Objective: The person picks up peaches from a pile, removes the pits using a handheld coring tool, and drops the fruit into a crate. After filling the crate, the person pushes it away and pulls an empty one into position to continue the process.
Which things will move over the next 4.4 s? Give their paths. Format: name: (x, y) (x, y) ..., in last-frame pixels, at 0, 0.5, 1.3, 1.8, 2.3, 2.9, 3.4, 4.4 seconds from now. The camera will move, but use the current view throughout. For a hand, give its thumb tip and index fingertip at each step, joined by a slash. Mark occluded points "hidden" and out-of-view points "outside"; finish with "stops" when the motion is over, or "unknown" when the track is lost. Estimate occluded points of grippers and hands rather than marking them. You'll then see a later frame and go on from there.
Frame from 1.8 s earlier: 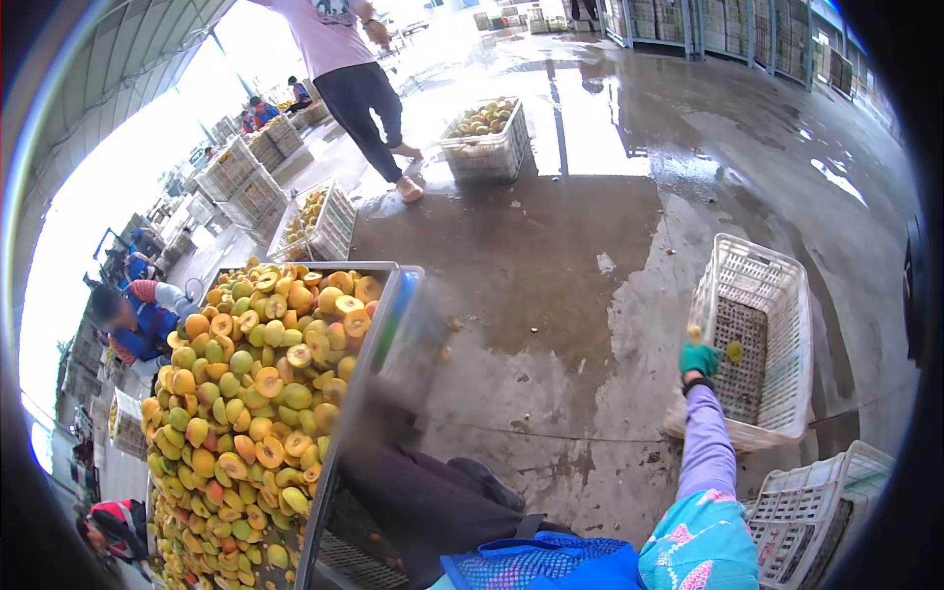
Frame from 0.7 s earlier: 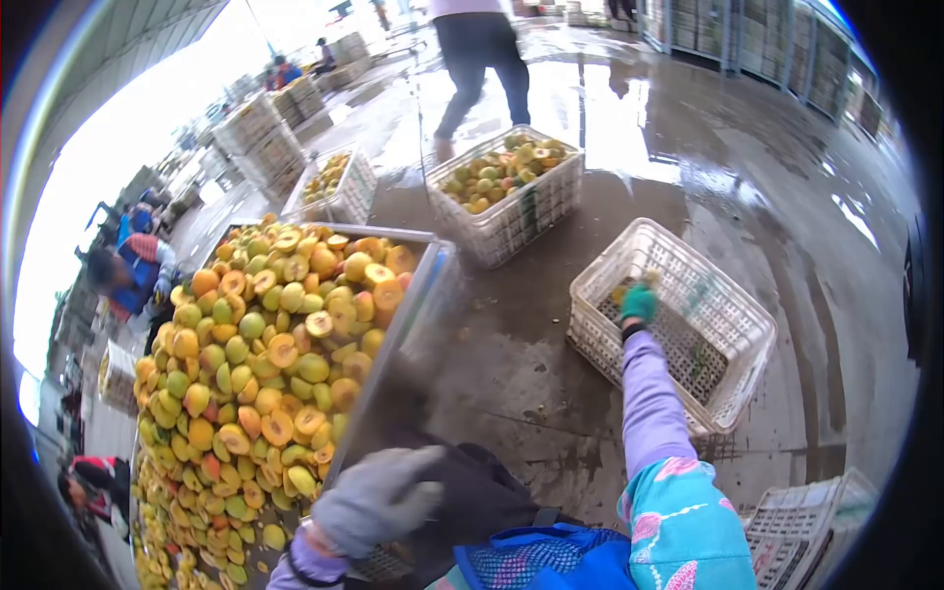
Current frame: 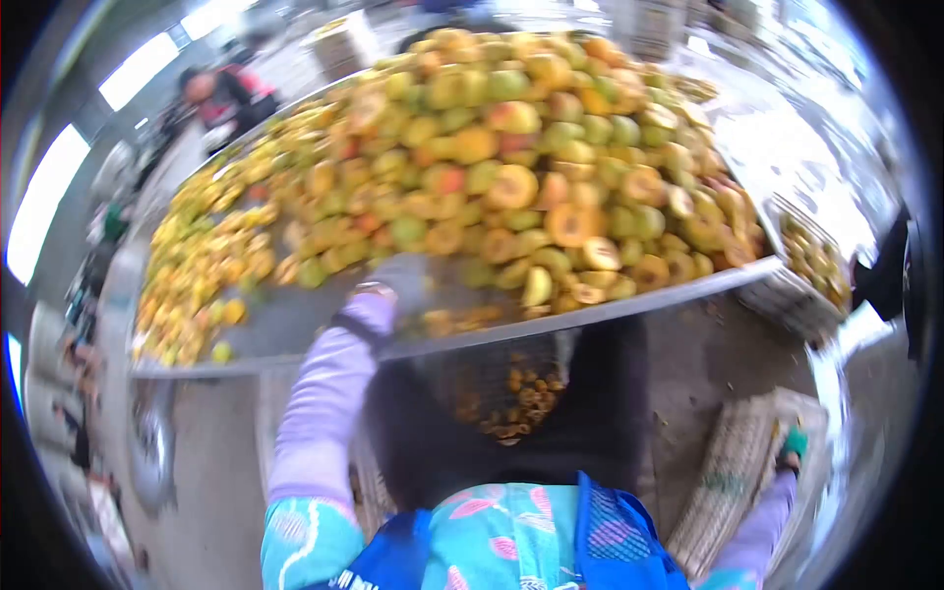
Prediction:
white plastic crate: (745, 479) (765, 480) (764, 462) stops
wooden-handled coring tool: hidden hidden (479, 367) (480, 370) (489, 394) (478, 361) (483, 383) (478, 319)
peach half: (427, 292) (451, 295) (467, 351) (470, 347) (482, 334) (477, 298) (339, 372) hidden
peach half: hidden hidden (477, 271) (477, 271) (477, 271) (477, 271) (477, 271) (464, 302)
left hand: (429, 298)/(416, 281) (422, 262)/(468, 256) (446, 338)/(467, 323) (454, 322)/(469, 318) (484, 298)/(493, 312) (479, 281)/(481, 277) (338, 335)/(345, 334) (441, 273)/(472, 279)
right hand: (761, 451)/(762, 455) (747, 445)/(751, 444) (474, 384)/(489, 376) (476, 381)/(487, 375) (473, 357)/(468, 378) (467, 309)/(452, 328) (472, 330)/(462, 360) (471, 331)/(484, 326)

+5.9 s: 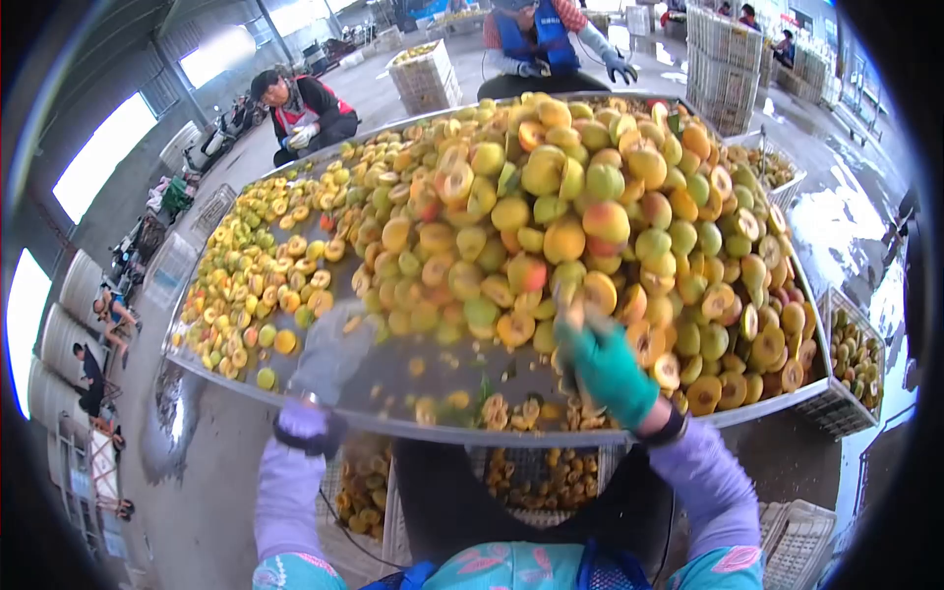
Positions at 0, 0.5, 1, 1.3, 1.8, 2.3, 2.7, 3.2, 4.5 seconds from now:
wooden-handled coring tool: (577, 347) (524, 102) (497, 195) (467, 263) (595, 390) (555, 441) (497, 468) (499, 473) (515, 501)
peach half: hidden hidden hidden hidden hidden (397, 417) (475, 458) (489, 461) (513, 450)
left hand: (372, 326)/(365, 314) (466, 156)/(479, 146) (446, 264)/(447, 249) (420, 357)/(418, 346) (477, 417)/(458, 384) (373, 410)/(401, 389) (439, 433)/(491, 428) (455, 441)/(499, 435) (495, 423)/(515, 423)
right hand: (563, 320)/(565, 328) (518, 111)/(531, 105) (491, 210)/(498, 196) (456, 280)/(471, 267) (596, 364)/(584, 358) (541, 449)/(546, 445) (492, 485)/(509, 479) (493, 486)/(512, 482) (507, 474)/(497, 479)

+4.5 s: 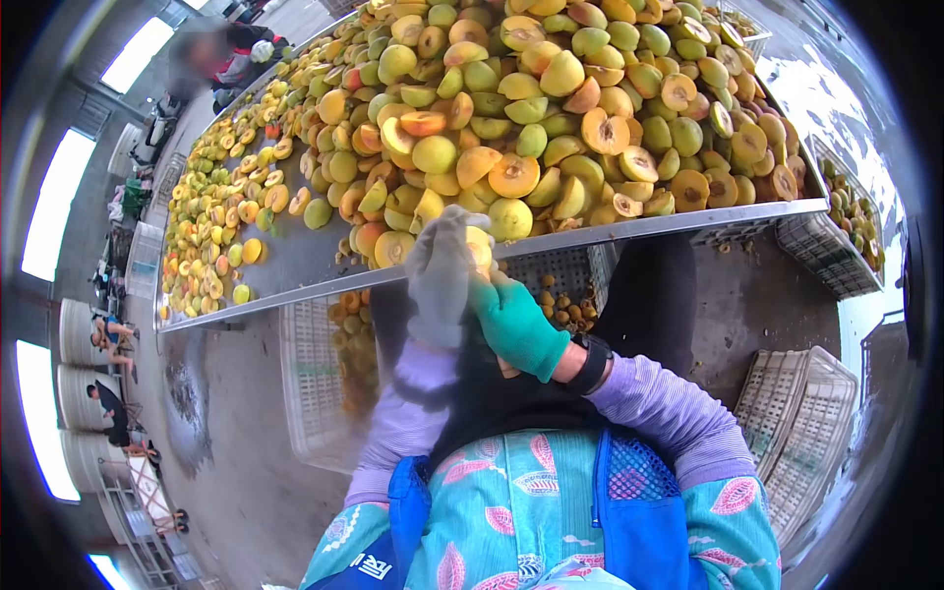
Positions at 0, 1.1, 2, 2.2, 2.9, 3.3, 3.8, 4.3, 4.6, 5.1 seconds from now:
wooden-handled coring tool: (494, 317) (488, 308) (474, 285) (456, 278) (457, 265) (452, 282) (458, 275) (490, 307) (470, 310) (512, 308)
peach half: (475, 249) (452, 235) hidden hidden hidden hidden hidden hidden hidden hidden
peach half: (394, 249) hidden hidden hidden (427, 257) (439, 260) (448, 249) (471, 238) (446, 245) hidden
left hand: (445, 216)/(471, 217) (423, 200)/(473, 201) (404, 246)/(384, 220) (397, 248)/(380, 228) (408, 234)/(434, 224) (417, 230)/(437, 234) (427, 223)/(443, 222) (464, 205)/(484, 218) (439, 211)/(457, 220) (338, 261)/(315, 259)
right hand: (474, 279)/(467, 294) (480, 250)/(473, 297) (462, 283)/(467, 292) (445, 284)/(452, 291) (449, 282)/(470, 283) (446, 299)/(469, 301) (449, 283)/(460, 282) (468, 258)/(466, 294) (447, 261)/(448, 300) (500, 266)/(491, 298)

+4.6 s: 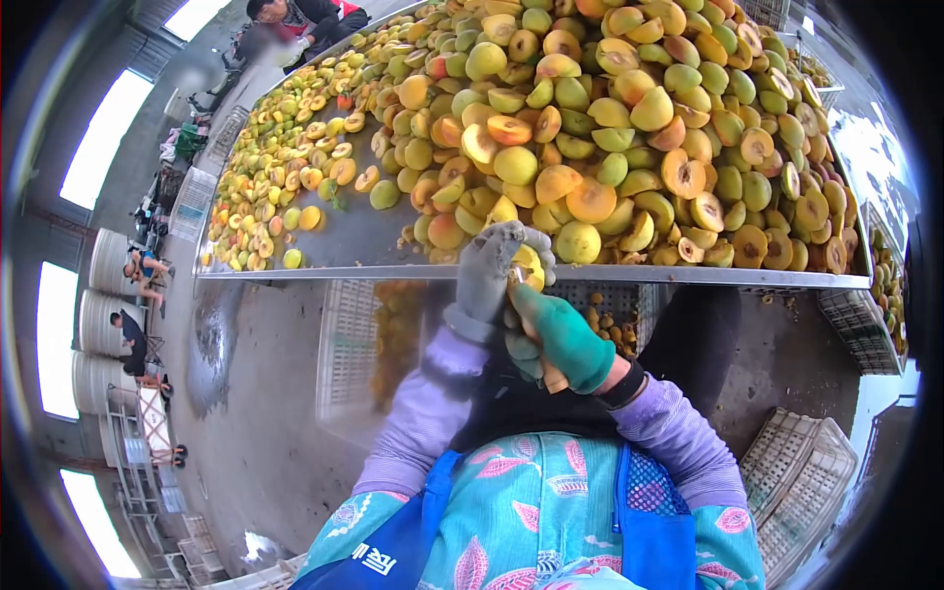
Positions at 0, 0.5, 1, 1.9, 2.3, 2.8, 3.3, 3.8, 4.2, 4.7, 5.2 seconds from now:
wooden-handled coring tool: (535, 332) (568, 331) (505, 263) (530, 257) (535, 270) (541, 276) (554, 325) (538, 365) (562, 323) (526, 271) (545, 275)
peach half: hidden hidden (458, 234) (513, 243) (530, 248) (534, 257) (560, 261) (465, 279) hidden hidden hidden
peach half: hidden hidden hidden hidden hidden hidden hidden hidden hidden (508, 246) (529, 260)
left hand: (522, 230)/(537, 242) (406, 253)/(383, 246) (425, 228)/(460, 206) (497, 219)/(503, 215) (517, 224)/(518, 224) (529, 224)/(542, 224) (577, 226)/(577, 236) (452, 242)/(469, 246) (470, 247)/(456, 230) (499, 234)/(504, 216) (518, 231)/(532, 231)
right hand: (523, 281)/(517, 319) (565, 288)/(550, 318) (501, 275)/(515, 276) (521, 268)/(536, 269) (526, 274)/(523, 285) (530, 282)/(528, 289) (542, 271)/(529, 295) (524, 314)/(516, 353) (561, 277)/(545, 307) (518, 280)/(528, 288) (537, 287)/(550, 291)

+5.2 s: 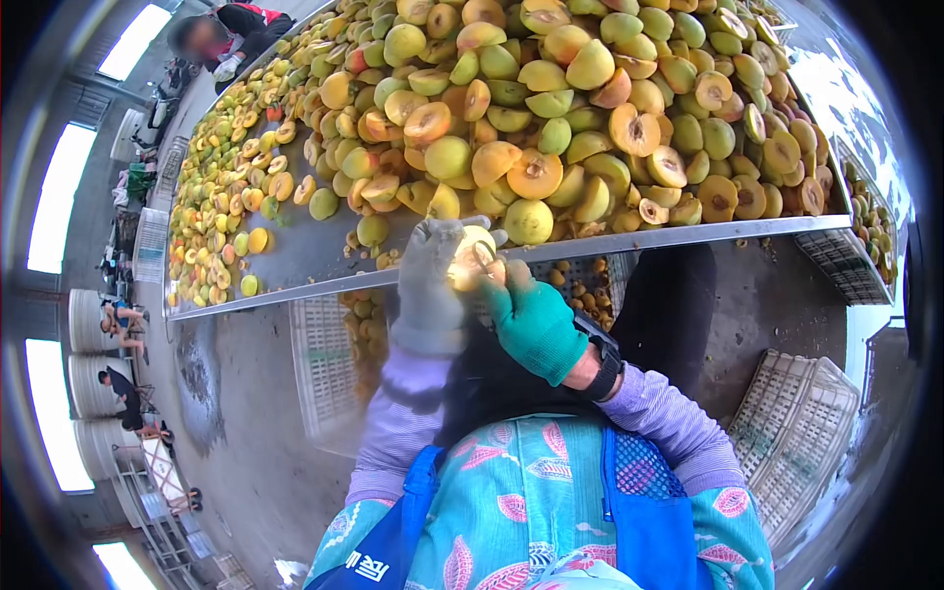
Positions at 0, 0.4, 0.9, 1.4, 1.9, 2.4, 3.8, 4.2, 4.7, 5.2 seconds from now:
wooden-handled coring tool: (493, 268) (496, 277) (493, 283) (502, 324) (523, 314) (441, 268) (481, 314) (513, 300) (475, 258) (461, 262)
peach half: (470, 257) (481, 256) (484, 256) (492, 258) hidden hidden hidden hidden hidden hidden
peach half: (372, 229) (372, 229) (372, 229) (372, 229) (372, 229) (417, 258) (462, 250) hidden hidden hidden
peach half: hidden hidden hidden hidden hidden hidden hidden hidden (342, 228) (437, 256)
left hand: (452, 228)/(469, 224) (469, 231)/(467, 230) (472, 222)/(490, 224) (490, 223)/(510, 238) (360, 242)/(340, 243) (403, 254)/(415, 232) (443, 213)/(483, 230) (323, 247)/(316, 236) (329, 224)/(336, 212) (429, 244)/(441, 227)
right hand: (485, 284)/(501, 283) (483, 289)/(493, 289) (474, 285)/(480, 291) (484, 268)/(478, 308) (515, 264)/(500, 298) (438, 281)/(458, 280) (467, 263)/(459, 308) (499, 255)/(485, 292) (461, 281)/(464, 284) (457, 282)/(474, 279)

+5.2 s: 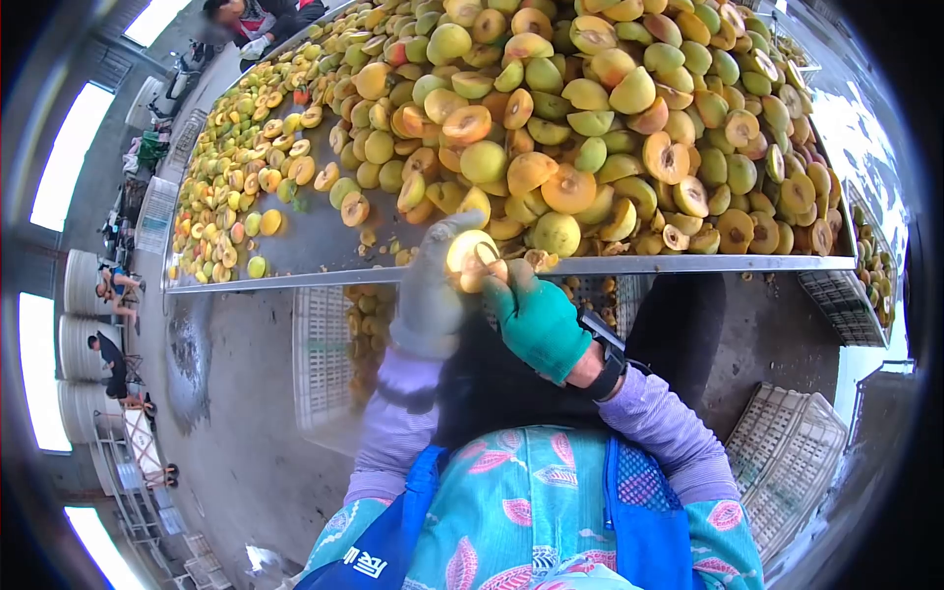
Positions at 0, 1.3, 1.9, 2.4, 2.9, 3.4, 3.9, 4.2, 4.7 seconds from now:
wooden-handled coring tool: (494, 267) (558, 304) (460, 280) (501, 274) (508, 278) (520, 286) (531, 335) (522, 337) (542, 269)
peach half: (354, 208) (354, 208) (435, 254) (492, 255) (502, 268) (521, 273) (531, 268) (398, 279) hidden
left hand: (466, 244)/(477, 230) (331, 228)/(329, 227) (424, 246)/(439, 230) (460, 235)/(480, 225) (500, 255)/(494, 246) (501, 240)/(508, 244) (550, 241)/(545, 253) (404, 253)/(415, 248) (424, 215)/(419, 181)
right hand: (488, 286)/(504, 284) (561, 263)/(537, 288) (459, 299)/(481, 293) (493, 289)/(509, 286) (500, 295)/(517, 293) (507, 302)/(513, 296) (516, 275)/(499, 311) (512, 284)/(501, 326) (533, 279)/(528, 296)

